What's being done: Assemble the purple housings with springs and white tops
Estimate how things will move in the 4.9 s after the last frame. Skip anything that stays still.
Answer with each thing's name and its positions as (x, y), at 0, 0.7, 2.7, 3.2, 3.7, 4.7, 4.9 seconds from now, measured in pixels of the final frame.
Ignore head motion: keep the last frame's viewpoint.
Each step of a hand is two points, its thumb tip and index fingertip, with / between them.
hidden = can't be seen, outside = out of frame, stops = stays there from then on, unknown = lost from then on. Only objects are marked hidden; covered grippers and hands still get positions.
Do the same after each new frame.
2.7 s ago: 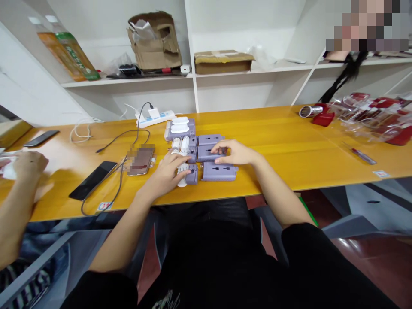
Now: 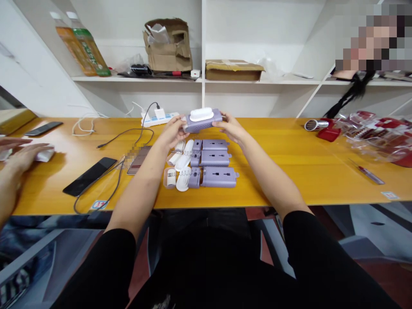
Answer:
purple slotted housing: (203, 122) (217, 136) (222, 138) stops
clear plastic cap: (184, 125) (196, 133) (182, 133) (181, 135) (181, 136) (182, 138) hidden
white oval top: (202, 114) (219, 128) (224, 130) stops
purple end cap: (218, 117) (235, 134) (239, 139) stops
left hand: (188, 123)/(183, 117) (204, 143)/(205, 128) (186, 133)/(181, 125) (185, 134)/(181, 127) unknown
right hand: (210, 124)/(215, 114) (221, 145)/(224, 130) stops

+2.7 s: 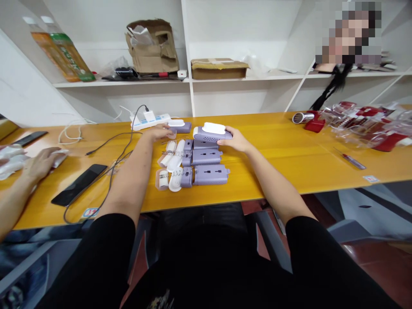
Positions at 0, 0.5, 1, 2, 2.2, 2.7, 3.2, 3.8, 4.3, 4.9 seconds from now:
purple slotted housing: (212, 136) (212, 135) (213, 136) (212, 135) (211, 135) (203, 137) (202, 139) (202, 138) (208, 140) (211, 140)
small white roller top: (196, 131) (195, 131) (196, 131) (195, 130) (193, 131) (183, 131) (183, 140) (182, 137) (190, 141) (193, 142)
white oval top: (214, 128) (214, 128) (214, 128) (214, 127) (212, 128) (204, 132) (202, 138) (203, 138) (209, 143) (211, 146)
purple end cap: (229, 136) (229, 135) (229, 136) (230, 134) (228, 135) (222, 137) (220, 139) (220, 138) (225, 139) (227, 138)
right hand: (216, 143)/(216, 131) (215, 143)/(216, 132) (216, 143)/(216, 131) (216, 143)/(217, 131) (214, 145)/(215, 130) (206, 151)/(207, 126) (205, 153)/(204, 127) (206, 153)/(205, 126) (217, 151)/(210, 133) (223, 148)/(213, 134)

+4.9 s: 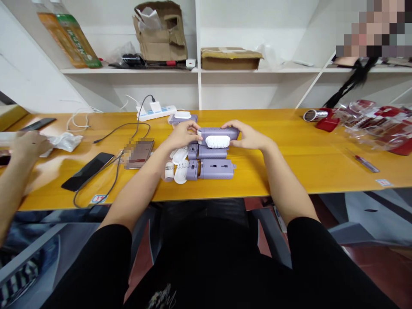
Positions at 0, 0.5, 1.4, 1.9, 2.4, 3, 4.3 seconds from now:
purple slotted housing: (218, 135) (218, 137) (219, 136) (218, 137) (218, 137) (219, 137) (205, 135)
small white roller top: (200, 136) (200, 136) (200, 135) (178, 114) (172, 111) hidden hidden
white oval top: (218, 141) (218, 142) (220, 140) (222, 140) (222, 140) (222, 140) (212, 130)
purple end cap: (236, 133) hidden hidden hidden hidden hidden (224, 144)
left hand: (202, 141)/(198, 131) (203, 141)/(197, 132) (203, 138)/(200, 129) (179, 119)/(178, 115) (181, 125)/(176, 119) (186, 125)/(180, 120) (204, 145)/(198, 120)
right hand: (230, 143)/(221, 129) (200, 138)/(198, 133) (201, 138)/(201, 128) (203, 136)/(201, 127) (202, 137)/(202, 129) (203, 137)/(203, 129) (204, 125)/(196, 123)

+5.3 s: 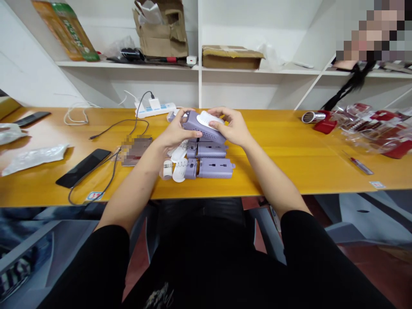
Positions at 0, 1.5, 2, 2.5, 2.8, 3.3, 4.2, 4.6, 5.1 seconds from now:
purple slotted housing: (202, 128) (159, 100) (160, 101) (167, 102) (197, 117) (199, 125) (201, 127) stops
white oval top: (209, 119) hidden hidden (187, 127) stops
purple end cap: (221, 136) (186, 97) (186, 99) (197, 102) (220, 121) (219, 126) stops
left hand: (202, 137)/(194, 113) (168, 105)/(151, 95) (169, 106)/(154, 95) (175, 116)/(162, 92) (195, 138)/(184, 103) (195, 137)/(192, 112) (197, 139)/(191, 114) (196, 140)/(190, 115) (197, 142)/(190, 115)

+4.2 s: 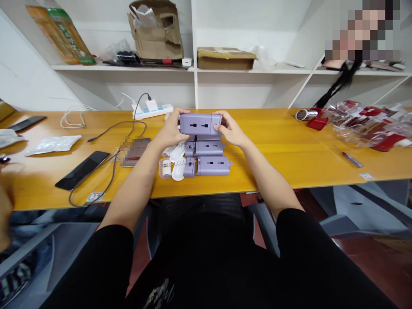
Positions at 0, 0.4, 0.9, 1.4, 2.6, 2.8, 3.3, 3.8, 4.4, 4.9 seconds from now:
purple slotted housing: (198, 124) (198, 125) (198, 126) (194, 121) (184, 101) (196, 109) (208, 123) (209, 126) stops
purple end cap: (217, 124) (217, 125) (217, 126) (220, 122) (241, 117) (241, 117) (239, 118) (235, 121) (226, 120) (215, 123)
metal coil spring: hidden hidden hidden hidden (225, 109) (224, 107) (223, 107) (220, 111) (215, 117) (200, 126)
left hand: (194, 138)/(188, 115) (194, 140)/(188, 115) (195, 141)/(187, 116) (194, 140)/(183, 113) (184, 115)/(176, 101) (194, 121)/(188, 107) (205, 132)/(201, 124) (206, 132)/(204, 124) (209, 129)/(214, 117) (202, 124)/(188, 135)
right hand: (211, 127)/(212, 117) (211, 125)/(212, 117) (212, 125)/(211, 118) (216, 119)/(215, 114) (242, 108)/(243, 113) (243, 108)/(242, 113) (243, 108)/(240, 114) (237, 111)/(237, 116) (224, 111)/(225, 117) (211, 129)/(212, 116)

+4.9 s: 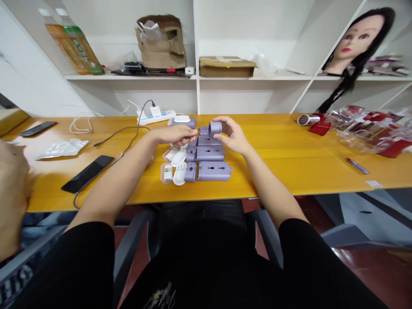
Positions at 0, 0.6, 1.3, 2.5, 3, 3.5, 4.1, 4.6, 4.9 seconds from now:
purple end cap: (215, 129) (196, 125) (195, 129) stops
metal coil spring: (201, 131) (170, 119) (170, 119) (168, 120) (174, 126) (175, 128) (185, 130) stops
purple housing with white top: (182, 121) (182, 121) (182, 121) (182, 121) (182, 121) (182, 121) (181, 119) (180, 115) (183, 106)
left hand: (203, 129)/(189, 140) (167, 118)/(167, 125) (170, 125)/(171, 127) (164, 127)/(161, 118) (168, 131)/(166, 123) (170, 132)/(167, 125) (174, 110)/(169, 118) (176, 107)/(170, 113) (174, 105)/(167, 106)
right hand: (211, 135)/(213, 121) (192, 125)/(193, 119) (188, 130)/(191, 129) (192, 129)/(190, 126) (190, 130)/(189, 127) (189, 129)/(187, 123) (189, 115)/(194, 121) unknown

